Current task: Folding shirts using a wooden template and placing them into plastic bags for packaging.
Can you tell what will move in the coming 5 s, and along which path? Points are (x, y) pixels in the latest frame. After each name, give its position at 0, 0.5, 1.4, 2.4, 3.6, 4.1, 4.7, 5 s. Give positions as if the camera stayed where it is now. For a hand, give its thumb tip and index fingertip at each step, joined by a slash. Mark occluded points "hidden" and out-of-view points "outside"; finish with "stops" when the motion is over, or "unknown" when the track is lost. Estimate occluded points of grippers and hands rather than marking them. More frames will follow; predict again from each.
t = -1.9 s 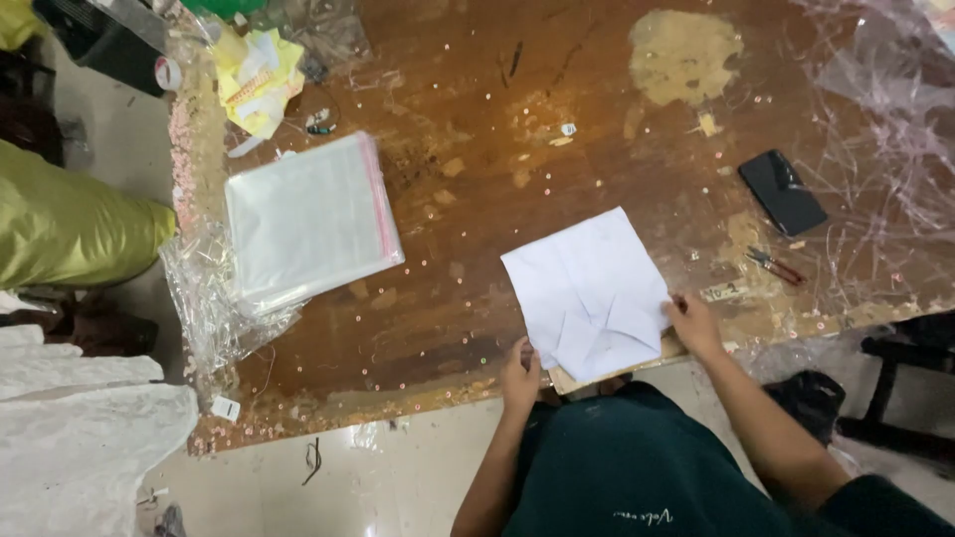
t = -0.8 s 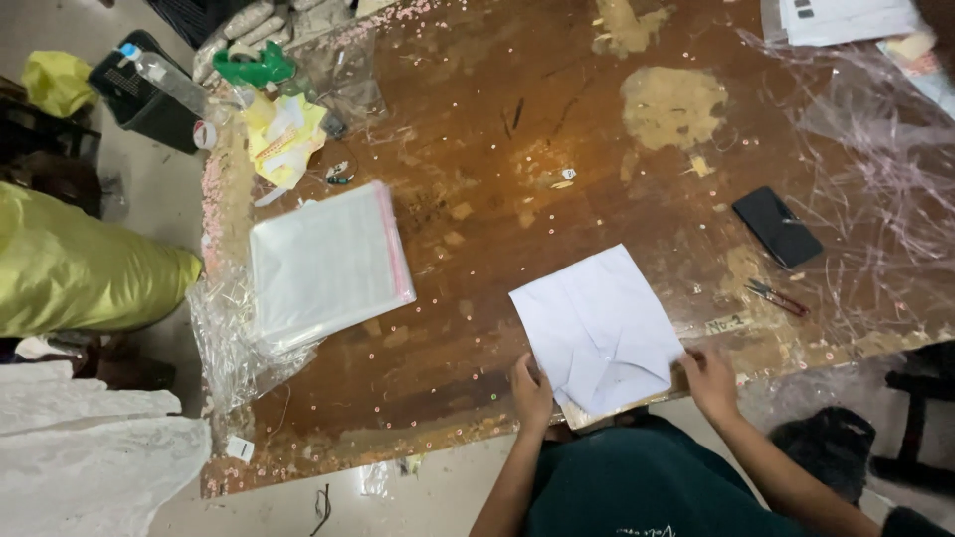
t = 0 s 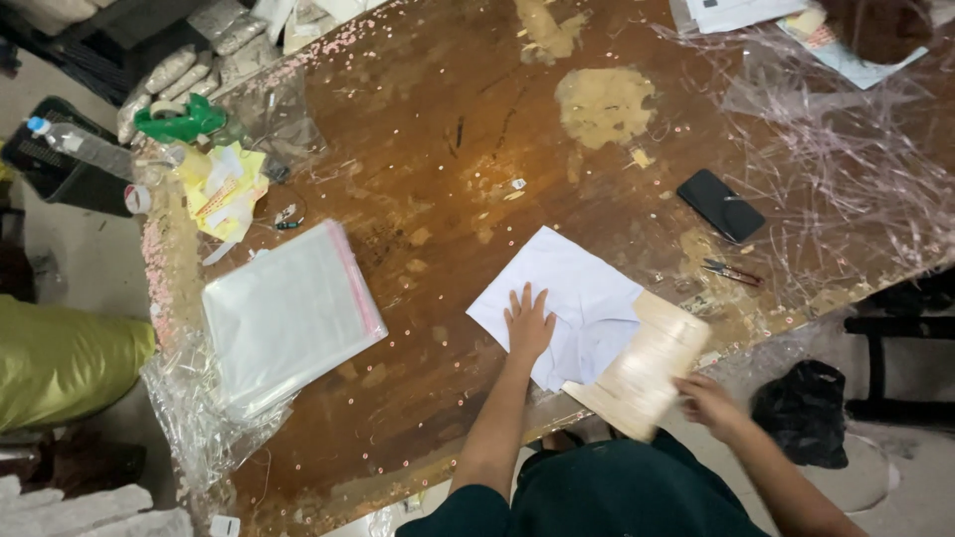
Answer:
white collared shirt: (557, 306) (557, 307) (546, 344) (527, 345) (464, 338) (560, 337) (602, 337) (603, 333)
wooden folding board: (642, 362) (744, 341) (606, 189) stops
clear plastic bag: hidden hidden hidden hidden (322, 317) (439, 343) (448, 348) (450, 336)
left hand: (552, 314)/(545, 292) (602, 349)/(597, 325) (529, 389)/(507, 396) (506, 352)/(509, 349) (385, 328)/(383, 331) (515, 383)/(510, 379) (546, 366)/(533, 342) (532, 338)/(529, 316)
right hand: (675, 381)/(672, 386) (821, 377)/(821, 379) (588, 327)/(599, 323) (520, 349)/(539, 340) (461, 340)/(477, 341) (562, 338)/(578, 344) (600, 339)/(617, 344) (603, 339)/(624, 349)

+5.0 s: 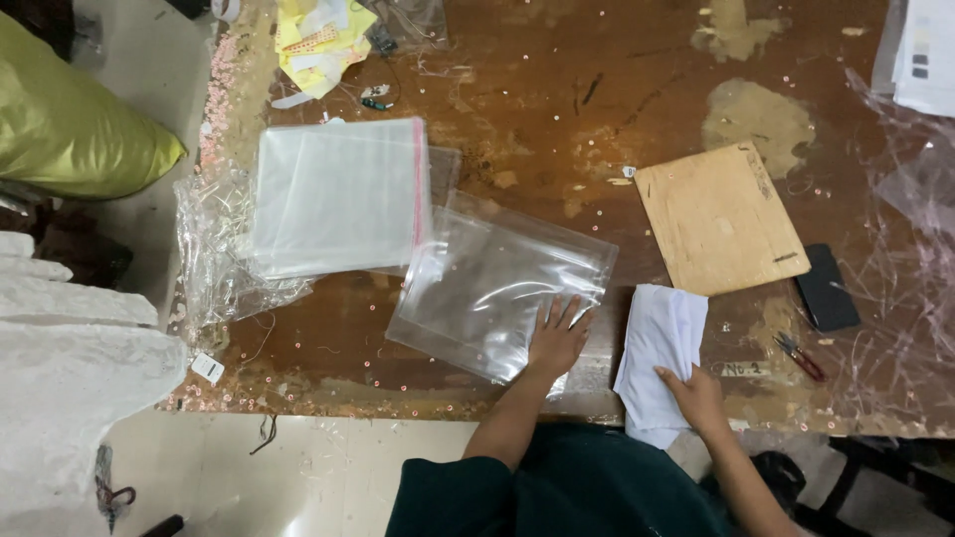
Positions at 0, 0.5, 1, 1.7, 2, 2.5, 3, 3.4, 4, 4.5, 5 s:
white collared shirt: (660, 362) (664, 366) (671, 377) (618, 399) (613, 371) (562, 301) (564, 315) (575, 329) (573, 328) (606, 305) (588, 318)
clear plastic bag: (503, 295) (426, 298) (519, 324) (560, 299) (561, 308) (564, 303) (573, 309) (575, 320) (576, 319) (605, 293) (592, 316)
clear plastic bag: (500, 289) (420, 287) (411, 303) stops
left hand: (586, 335)/(591, 312) (495, 317)/(505, 292) (601, 385)/(601, 353) (590, 342)/(609, 337) (621, 375)/(640, 363) (656, 409)/(664, 389) (615, 396)/(611, 365) (585, 383)/(578, 360) (545, 370)/(514, 358) (655, 358)/(643, 311) (574, 417)/(552, 367)
right hand: (659, 368)/(672, 386) (661, 374)/(674, 393) (666, 387)/(676, 396) (629, 416)/(627, 400) (626, 393)/(625, 374) (578, 334)/(586, 323) (592, 350)/(589, 325) (550, 417)/(543, 383) (611, 361)/(632, 328) (598, 355)/(577, 355) (627, 381)/(639, 366)

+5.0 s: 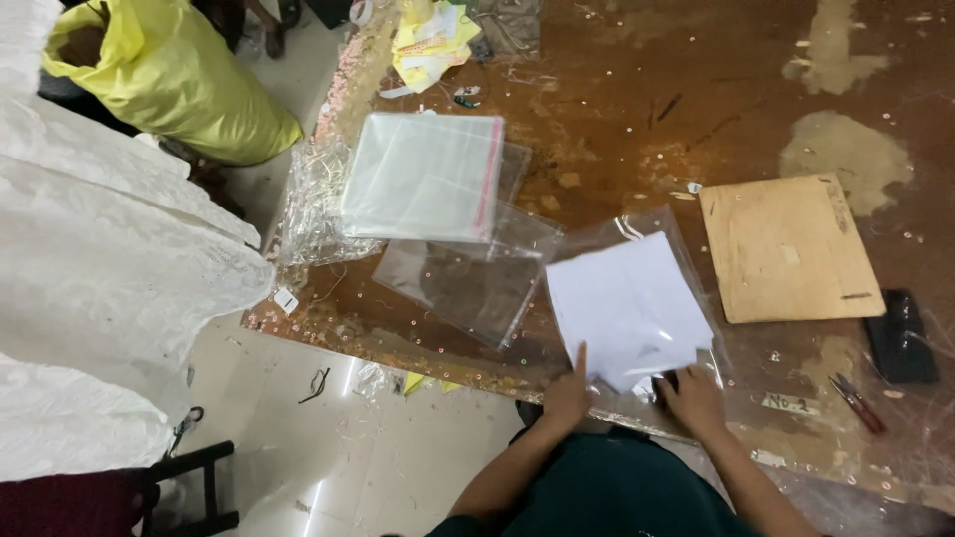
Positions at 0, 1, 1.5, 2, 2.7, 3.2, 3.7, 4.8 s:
white collared shirt: (627, 309) (618, 278) (618, 278) (618, 278) (617, 281) (622, 257) (634, 294) (630, 301)
clear plastic bag: (631, 309) (625, 292) (624, 294) (618, 292) (617, 295) (623, 273) (636, 297) (631, 302)
left hand: (595, 396)/(582, 345) (573, 375)/(576, 361) (567, 363)/(575, 367) (546, 349)/(549, 351) (550, 381)/(554, 375) (551, 348)/(558, 335) (556, 348)/(551, 348) (590, 380)/(591, 348)
right hand: (658, 382)/(673, 372) (578, 386)/(578, 379) (587, 397)/(588, 391) outside/(938, 399) (689, 384)/(686, 377) (688, 344)/(693, 346) (702, 359)/(707, 371) (664, 382)/(691, 350)

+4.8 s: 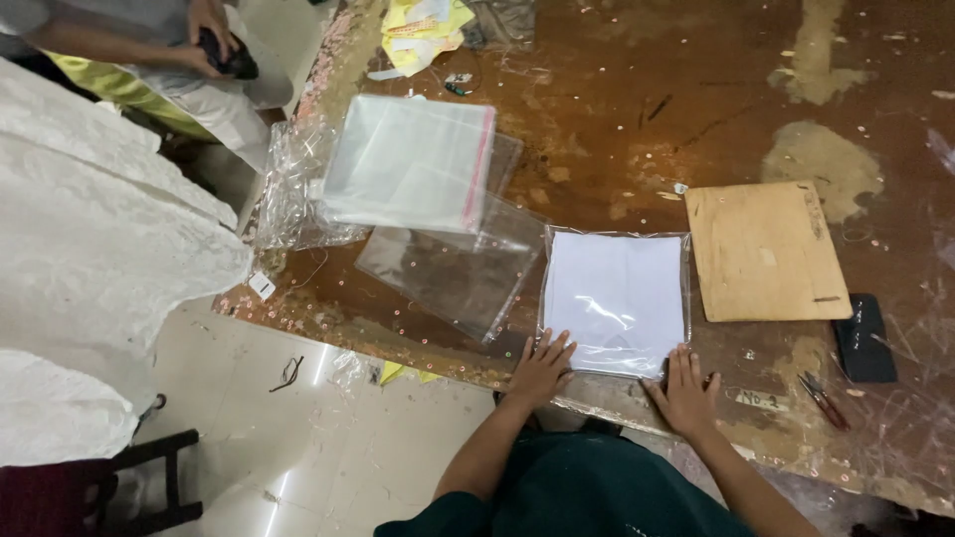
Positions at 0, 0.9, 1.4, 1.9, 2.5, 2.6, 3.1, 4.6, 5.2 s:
white collared shirt: (615, 301) (573, 345) (833, 30) hidden hidden hidden hidden hidden hidden
clear plastic bag: (616, 303) (587, 349) (818, 29) hidden hidden hidden hidden hidden hidden
left hand: (574, 378)/(575, 347) (627, 435)/(641, 424) (630, 406)/(648, 408) (613, 375)/(620, 351) (606, 386)/(622, 361) (615, 403)/(637, 380) outside outside (535, 445)/(544, 440)
right hand: (645, 382)/(671, 351) (579, 296)/(589, 286) (819, 151)/(814, 152) (607, 387)/(617, 357) (603, 395)/(620, 368) (610, 413)/(628, 386) outside outside outside/(695, 531)

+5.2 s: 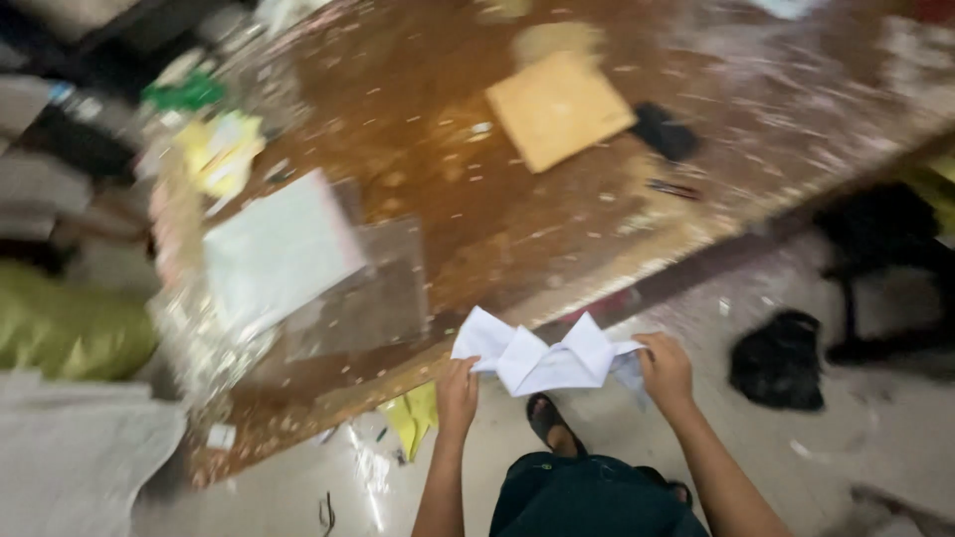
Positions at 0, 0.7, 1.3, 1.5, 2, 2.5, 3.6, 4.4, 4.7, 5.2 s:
white collared shirt: (549, 358) (585, 239) (462, 202) (468, 207) (500, 211) (494, 205) (497, 228) (503, 227) stops
left hand: (474, 372)/(479, 364) (543, 305)/(547, 311) (435, 325)/(416, 321) (445, 296)/(425, 287) (457, 287)/(439, 270) (480, 318)/(459, 330) (484, 301)/(465, 288) (469, 279)/(453, 266) (469, 275)/(454, 261) (483, 295)/(466, 279)
right hand: (643, 354)/(635, 342) (666, 173)/(673, 181) (457, 255)/(447, 234) (509, 251)/(507, 227) (530, 254)/(532, 230) (539, 259)/(543, 238) (545, 163)/(546, 157) (546, 221)/(549, 199) (542, 223)/(545, 200) (555, 246)/(557, 222)

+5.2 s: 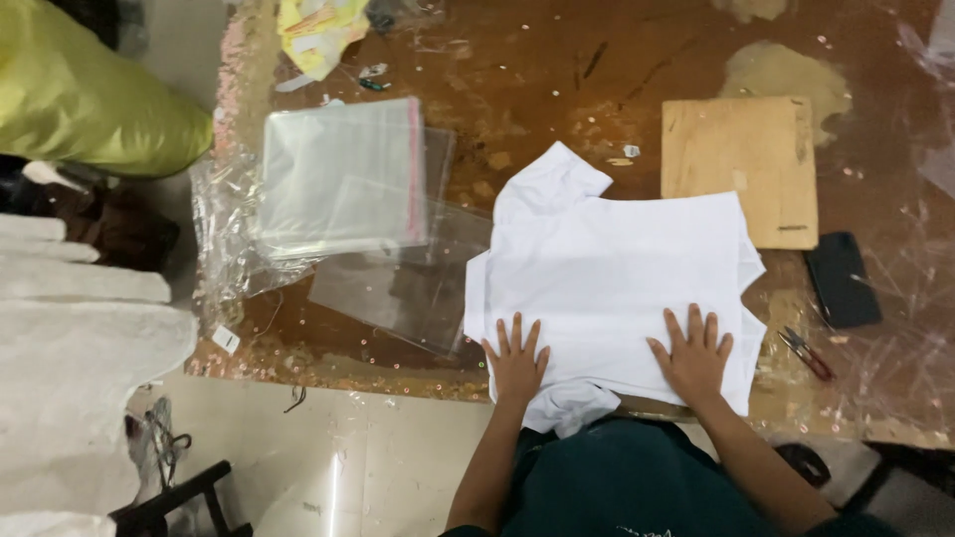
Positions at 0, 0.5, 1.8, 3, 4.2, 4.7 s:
wooden folding board: (740, 170) (746, 176) (561, 258) (532, 303) stops
white collared shirt: (615, 291) (619, 290) (627, 327) (628, 302) (625, 302) (632, 284)
left hand: (548, 350)/(538, 322) (549, 348)/(539, 320) (564, 418)/(563, 414) (524, 356)/(522, 327) (536, 435)/(532, 411) (509, 343)/(514, 323)
right hand: (653, 341)/(669, 312) (787, 210)/(834, 213) (602, 210)/(603, 195) (603, 394)/(604, 363) (717, 397)/(737, 410) (733, 356)/(741, 355)

